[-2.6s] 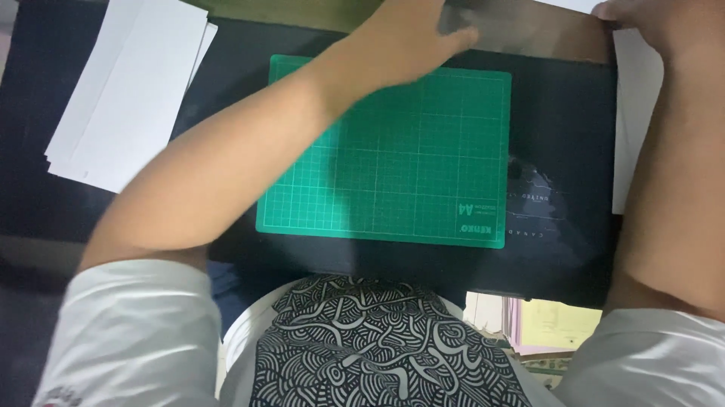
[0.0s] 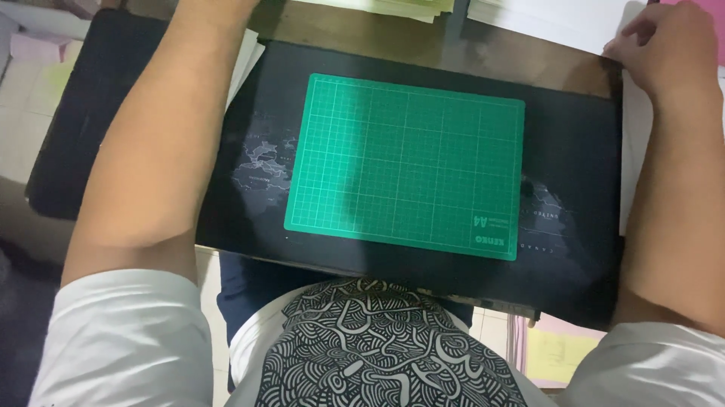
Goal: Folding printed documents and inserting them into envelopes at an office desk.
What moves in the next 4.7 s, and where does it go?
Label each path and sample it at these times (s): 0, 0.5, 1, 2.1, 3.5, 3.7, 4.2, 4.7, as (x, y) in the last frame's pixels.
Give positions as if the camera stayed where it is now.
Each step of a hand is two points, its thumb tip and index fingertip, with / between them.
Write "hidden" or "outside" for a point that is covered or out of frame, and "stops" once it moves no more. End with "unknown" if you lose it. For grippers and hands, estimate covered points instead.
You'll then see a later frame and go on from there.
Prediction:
pink printed document: hidden hidden (420, 151) (406, 138) (390, 117) (378, 129) (397, 145) (414, 149)
right hand: (610, 44)/(622, 37) (617, 38)/(622, 33) (575, 28)/(604, 9) (475, 80)/(504, 1) (474, 100)/(474, 108) (454, 171)/(459, 162) (446, 185)/(425, 122) (449, 162)/(432, 84)

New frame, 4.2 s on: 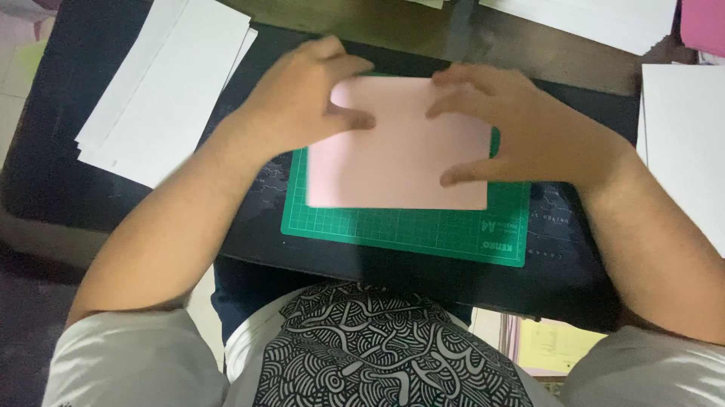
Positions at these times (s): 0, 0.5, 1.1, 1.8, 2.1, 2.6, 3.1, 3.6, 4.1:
pink printed document: (399, 142) (417, 146) (427, 132) (434, 139) (434, 141) (434, 141) (433, 141) (431, 139) (426, 142)
left hand: (373, 124)/(372, 68) (387, 166)/(407, 77) (386, 165)/(410, 77) (392, 173)/(420, 98) (394, 174)/(419, 100) (393, 174)/(416, 103) (396, 172)/(402, 80) stops
right hand: (450, 186)/(430, 119) (453, 161)/(438, 77) (473, 141)/(484, 42) (473, 171)/(448, 78) (469, 175)/(439, 91) (470, 174)/(439, 93) (469, 175)/(438, 93) (455, 177)/(435, 94) (425, 194)/(405, 95)

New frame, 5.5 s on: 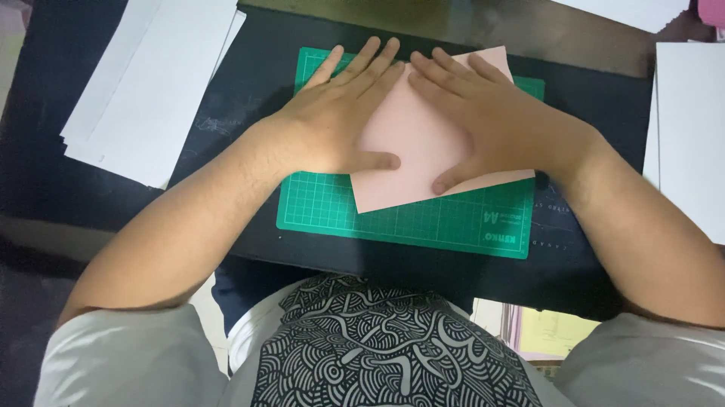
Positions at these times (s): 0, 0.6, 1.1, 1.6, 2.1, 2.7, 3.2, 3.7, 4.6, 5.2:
pink printed document: (431, 130) (428, 130) (428, 130) (432, 152) (391, 164) (389, 170) (381, 172) (377, 177) (385, 178) (385, 177)
left hand: (400, 165)/(402, 62) (335, 168)/(330, 70) (357, 125)/(344, 78) (369, 119)/(384, 42) (372, 149)/(387, 87) (367, 161)/(388, 133) (360, 169)/(387, 146) (354, 177)/(370, 152) (371, 164)/(367, 148) (356, 186)/(366, 156)
right hand: (434, 195)/(410, 73) (433, 192)/(409, 74) (428, 177)/(414, 67) (454, 98)/(447, 52) (443, 99)/(440, 117) (416, 154)/(413, 152) (402, 184)/(398, 166) (397, 201)/(383, 173) (399, 207)/(383, 157) (399, 209)/(392, 152)

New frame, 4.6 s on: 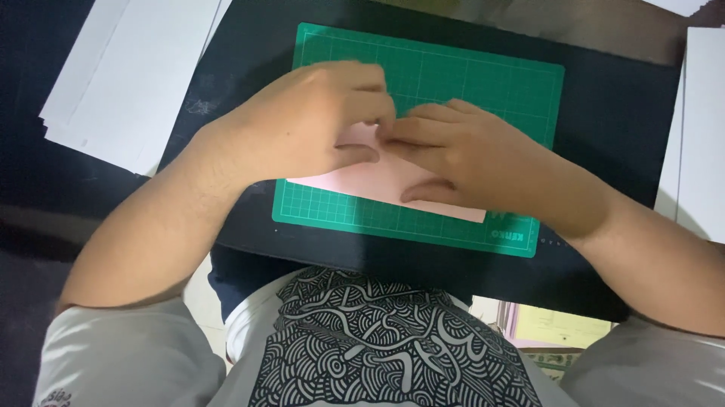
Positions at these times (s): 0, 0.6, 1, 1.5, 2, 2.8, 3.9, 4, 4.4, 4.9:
left hand: (373, 155)/(369, 138) (357, 177)/(367, 146) (357, 177)/(368, 146) (358, 179)/(369, 146) (358, 178)/(367, 146) (360, 178)/(376, 141) (321, 183)/(335, 124) (313, 182)/(326, 122) (299, 181)/(308, 120) (299, 182)/(303, 118)
right hand: (402, 200)/(386, 147) (402, 202)/(395, 142) (423, 191)/(428, 161) (497, 178)/(476, 175) (495, 168)/(489, 164) (425, 212)/(405, 158) (422, 210)/(405, 147) stops

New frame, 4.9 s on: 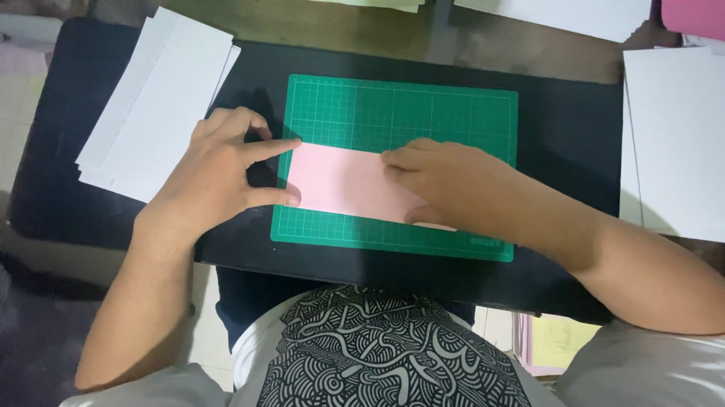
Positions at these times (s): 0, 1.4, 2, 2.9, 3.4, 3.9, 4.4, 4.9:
pink printed document: (374, 185) (392, 185) (384, 183) (382, 177) (374, 190) (417, 116) (476, 49) (456, 46)
white envelope: (159, 106) (159, 106) (159, 106) (176, 104) (254, 106) (376, 198) (383, 160) (388, 165)
left hand: (294, 204)/(296, 148) (383, 203)/(390, 166) (228, 94)/(196, 54) (112, 98)/(116, 96) (176, 49)/(186, 30) (377, 115)/(383, 100) (368, 203)/(380, 129) (364, 206)/(376, 143)
right hand: (409, 223)/(386, 171) (430, 190)/(417, 155) (417, 201)/(404, 165) (414, 200)/(399, 147) (412, 192)/(408, 188) (492, 177)/(513, 150) (498, 65)/(489, 28) (471, 75)/(464, 42)

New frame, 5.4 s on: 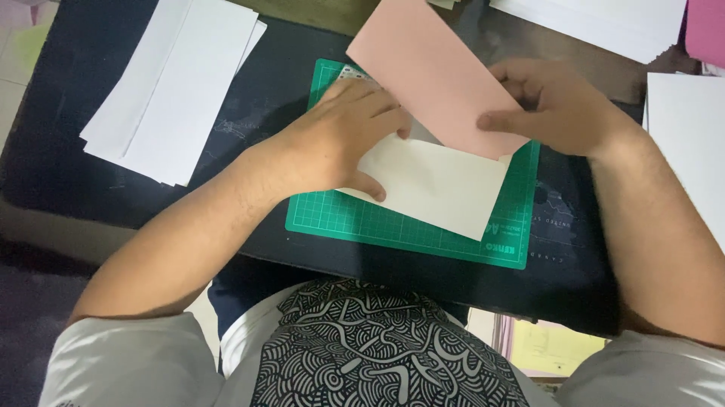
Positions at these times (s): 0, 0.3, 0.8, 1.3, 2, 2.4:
pink printed document: (439, 81) (443, 92) (430, 108) (424, 114) (409, 110) (407, 114)
white envelope: (417, 172) (403, 170) (407, 176) (410, 176) (414, 152) (414, 155)
left hand: (378, 202)/(398, 141) (367, 130)/(379, 113) (381, 123)/(381, 119) (379, 122)/(384, 112) (341, 97)/(351, 71) (339, 205)/(362, 103)
right hand: (482, 120)/(472, 97) (481, 133)/(462, 109) (475, 119)/(457, 121) (456, 128)/(442, 99) (442, 191)/(422, 103) (440, 190)/(420, 107)

